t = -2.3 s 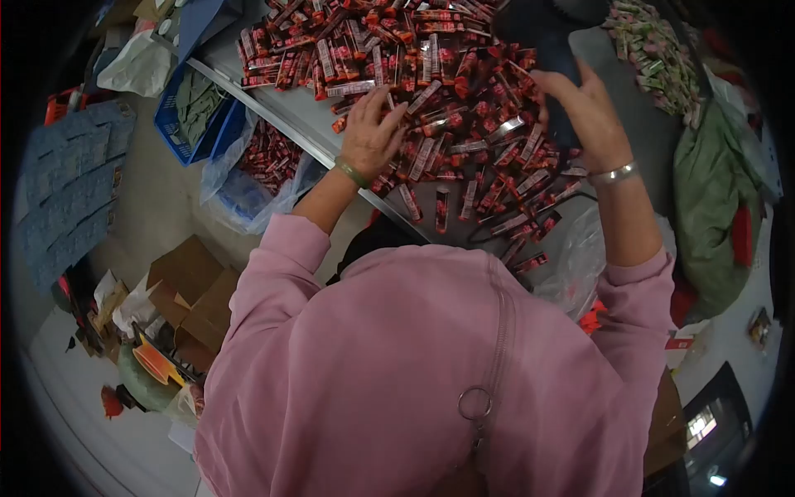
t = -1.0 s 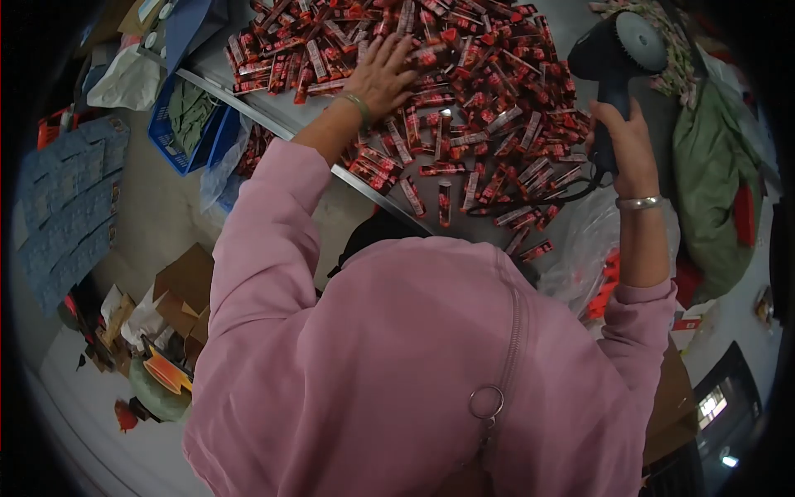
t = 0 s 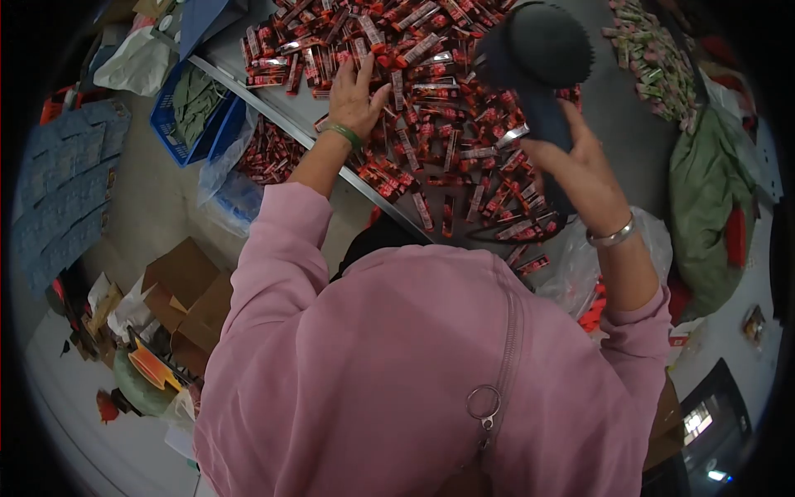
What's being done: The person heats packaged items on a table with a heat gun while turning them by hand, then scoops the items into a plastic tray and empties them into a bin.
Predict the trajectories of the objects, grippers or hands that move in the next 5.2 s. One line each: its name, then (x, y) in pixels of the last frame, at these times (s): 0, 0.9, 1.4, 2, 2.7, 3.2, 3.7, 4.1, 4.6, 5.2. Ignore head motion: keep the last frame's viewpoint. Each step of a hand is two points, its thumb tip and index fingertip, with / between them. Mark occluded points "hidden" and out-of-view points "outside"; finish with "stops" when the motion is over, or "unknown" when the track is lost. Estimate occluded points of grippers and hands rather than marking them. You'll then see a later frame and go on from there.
dark blue corded heat gun: (532, 72) (515, 63) outside outside outside outside outside outside outside outside
pile of red packaged tubes: (422, 99) (415, 94) (426, 85) (418, 92) (415, 90) (440, 82) (431, 85) (439, 87) (453, 82) (435, 87)
left hand: (386, 86)/(364, 53) (321, 68)/(297, 54) (297, 55)/(270, 48) (286, 60)/(259, 52) (318, 41)/(294, 30) (484, 91)/(465, 55) (473, 147)/(488, 116) (381, 69)/(378, 53) (419, 43)/(429, 18) (331, 16)/outside
right hand: (537, 133)/(548, 102) (520, 144)/(526, 109) (532, 25)/(535, 29) outside (447, 17)/(451, 4) (553, 4)/(557, 6) (471, 19)/(482, 10) (527, 27)/(535, 16) (560, 48)/(564, 41) (484, 6)/outside

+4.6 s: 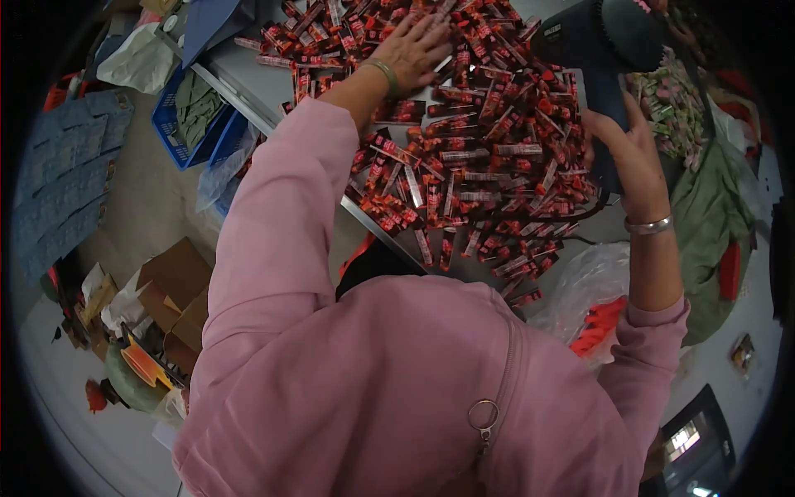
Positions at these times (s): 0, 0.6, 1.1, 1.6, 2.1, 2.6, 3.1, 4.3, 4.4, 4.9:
dark blue corded heat gun: (596, 52) (537, 14) (465, 28) (488, 38) (490, 106) (387, 64) (480, 77) (659, 205) (659, 207) (629, 233)
pile of red packaged tubes: (466, 118) (446, 118) (428, 127) (440, 132) (438, 151) (439, 150) (453, 137) (478, 137) (475, 135) (464, 144)
left hand: (434, 73)/(446, 45) (343, 33)/(328, 9) (296, 60)/(278, 38) (339, 77)/(316, 57) (369, 189)/(333, 138) (360, 151)/(319, 117) (334, 135)/(293, 106) (470, 156)/(489, 124) (455, 135)/(473, 103) (453, 208)/(471, 175)
right hand: (587, 114)/(590, 98) (513, 57)/(524, 39) (475, 81)/(487, 52) (496, 123)/(503, 92) (508, 199)/(511, 158) (404, 129)/(412, 94) (433, 95)/(450, 83) (626, 241)/(627, 222) (635, 234)/(634, 225) (605, 280)/(608, 252)

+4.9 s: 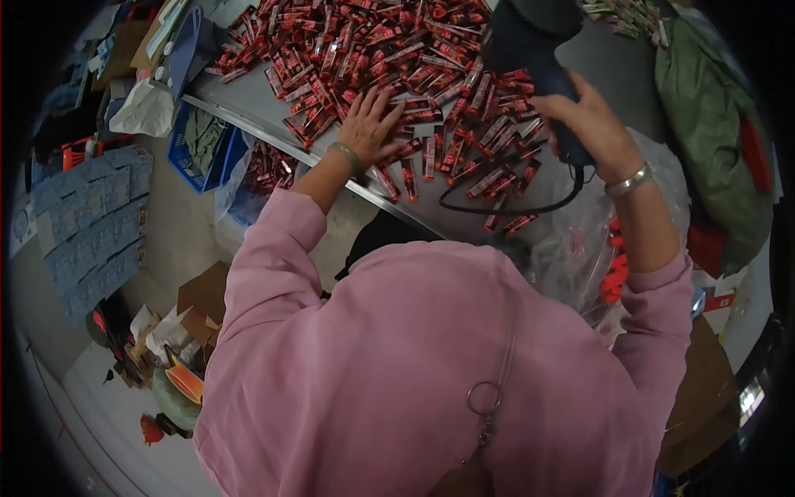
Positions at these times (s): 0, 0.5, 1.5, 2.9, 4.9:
dark blue corded heat gun: (532, 43) (538, 88) outside outside (178, 19)
pile of red packaged tubes: (385, 75) (386, 70) (364, 37) (230, 12) (211, 39)
left hand: (401, 136)/(403, 99) (369, 75)/(363, 46) (393, 65)/(401, 35) (221, 38)/(216, 33) (190, 103)/(184, 104)
right hand: (533, 100)/(539, 87) (544, 157)/(550, 137) outside outside (175, 26)/(191, 20)

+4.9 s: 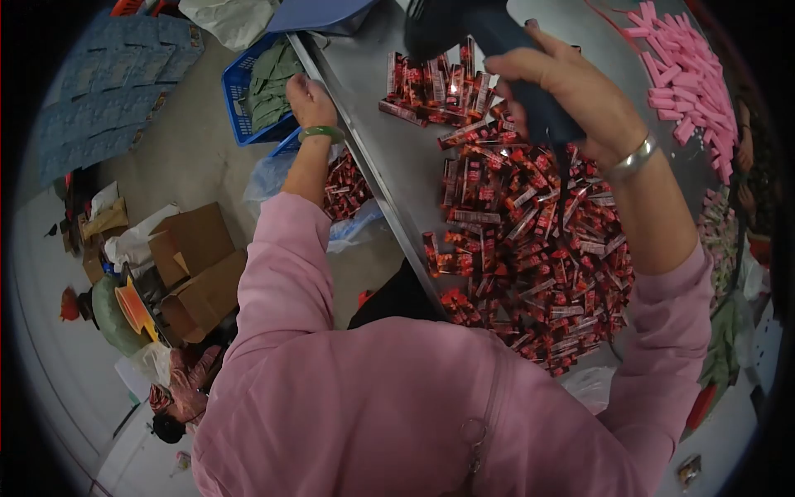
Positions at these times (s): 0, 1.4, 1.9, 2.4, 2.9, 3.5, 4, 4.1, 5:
dark blue corded heat gun: (482, 35) (676, 203) (678, 160) (651, 163) (669, 255) (672, 253) (652, 249) (625, 293) (589, 349)
pile of red packaged tubes: (522, 217) (557, 272) (561, 249) (570, 245) (565, 245) (556, 257) (552, 292) (542, 296) (533, 340)
left hand: (312, 81)/(301, 72) (499, 184)/(511, 146) (480, 147)/(503, 123) (473, 112)/(473, 91) (539, 206)/(566, 187) (484, 113)/(503, 87) (468, 280)/(500, 252) (470, 266)/(503, 240) (450, 254)/(437, 218)
right hand: (477, 59)/(488, 60) (651, 259)/(651, 236) (656, 201)/(653, 182) (649, 233)/(642, 205) (650, 318)/(665, 278) (636, 299)/(643, 270) (633, 306)/(653, 268) (608, 357)/(627, 306) (568, 400)/(593, 354)

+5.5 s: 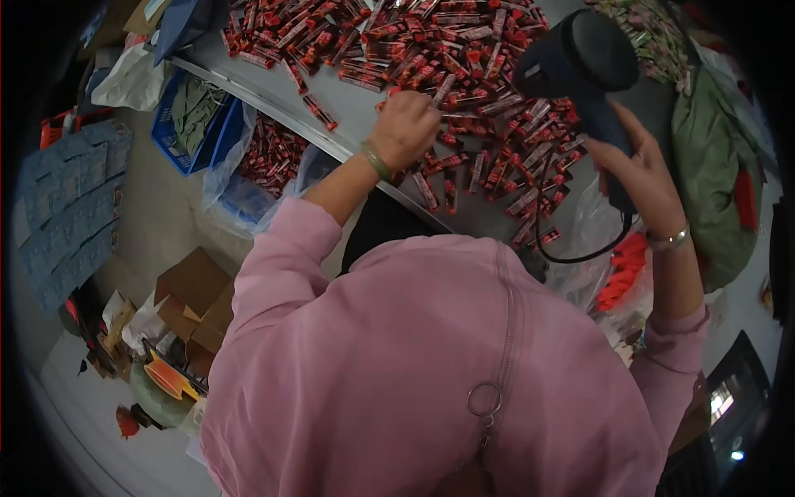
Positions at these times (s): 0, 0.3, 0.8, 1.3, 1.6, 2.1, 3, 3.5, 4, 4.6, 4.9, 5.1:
dark blue corded heat gun: (579, 70) (588, 53) (520, 77) (555, 104) (514, 125) (660, 129) (628, 80) (621, 77) (638, 64) outside outside (650, 44)
pile of red packaged tubes: (435, 68) (453, 71) (437, 75) (440, 102) (448, 124) (489, 120) (465, 64) (450, 51) (442, 45) (437, 26) (432, 37) (428, 42)
left hand: (429, 123)/(434, 104) (460, 123)/(474, 92) (375, 56)/(368, 24) (401, 119)/(375, 87) (285, 123)/(257, 122) (425, 121)/(421, 104) (460, 56)/(468, 33) (403, 20)/(397, 7) (519, 29)/(522, 5) (437, 57)/(456, 32) (434, 17)/outside (458, 43)/(461, 8)
right hand: (592, 138)/(600, 100) (600, 113)/(604, 80) (552, 134)/(546, 97) (573, 173)/(572, 132) (518, 198)/(515, 152) (631, 156)/(637, 113) (629, 124)/(624, 110) (629, 122)/(622, 111) (638, 99)/(637, 103) outside (589, 6)/(589, 11) (634, 60)/(637, 68)

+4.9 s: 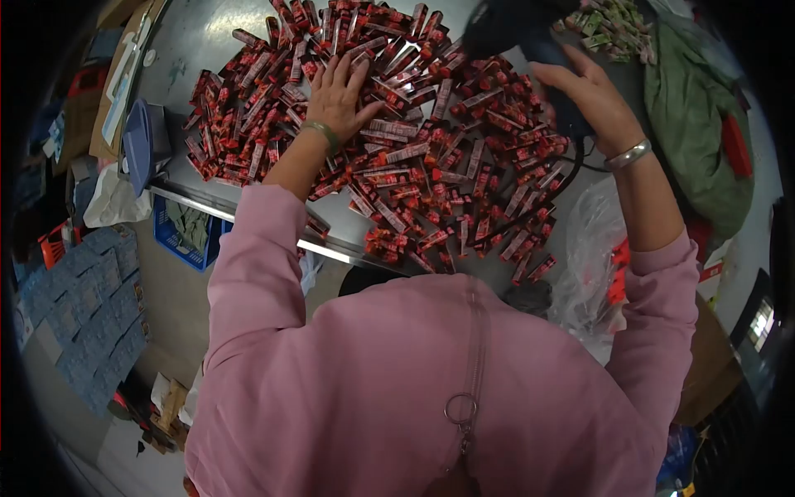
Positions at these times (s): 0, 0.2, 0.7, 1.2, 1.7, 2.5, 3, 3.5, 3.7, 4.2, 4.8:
dark blue corded heat gun: (524, 25) (610, 72) (608, 98) (447, 86) (584, 203) (675, 226) (619, 268) (635, 279) (615, 274) (610, 280) (635, 290)
pile of red packaged tubes: (385, 130) (382, 133) (383, 137) (360, 143) (401, 159) (420, 177) stops
left hand: (380, 101)/(367, 61) (412, 122)/(403, 79) (393, 178)/(410, 145) (332, 142)/(327, 117) (400, 212)/(393, 185) (604, 344)/(604, 341) (594, 363)/(593, 343) (592, 349)/(599, 320) (569, 349)/(568, 333) (487, 321)/(481, 316) (443, 306)/(431, 310)
right hand: (534, 69)/(535, 65) (594, 105)/(598, 104) (589, 143)/(590, 136) (452, 126)/(463, 99) (599, 222)/(600, 198) (673, 234)/(671, 214) (617, 304)/(616, 275) (621, 304)/(623, 272) (613, 312)/(613, 274) (607, 323)/(608, 288) (619, 291)/(621, 274)

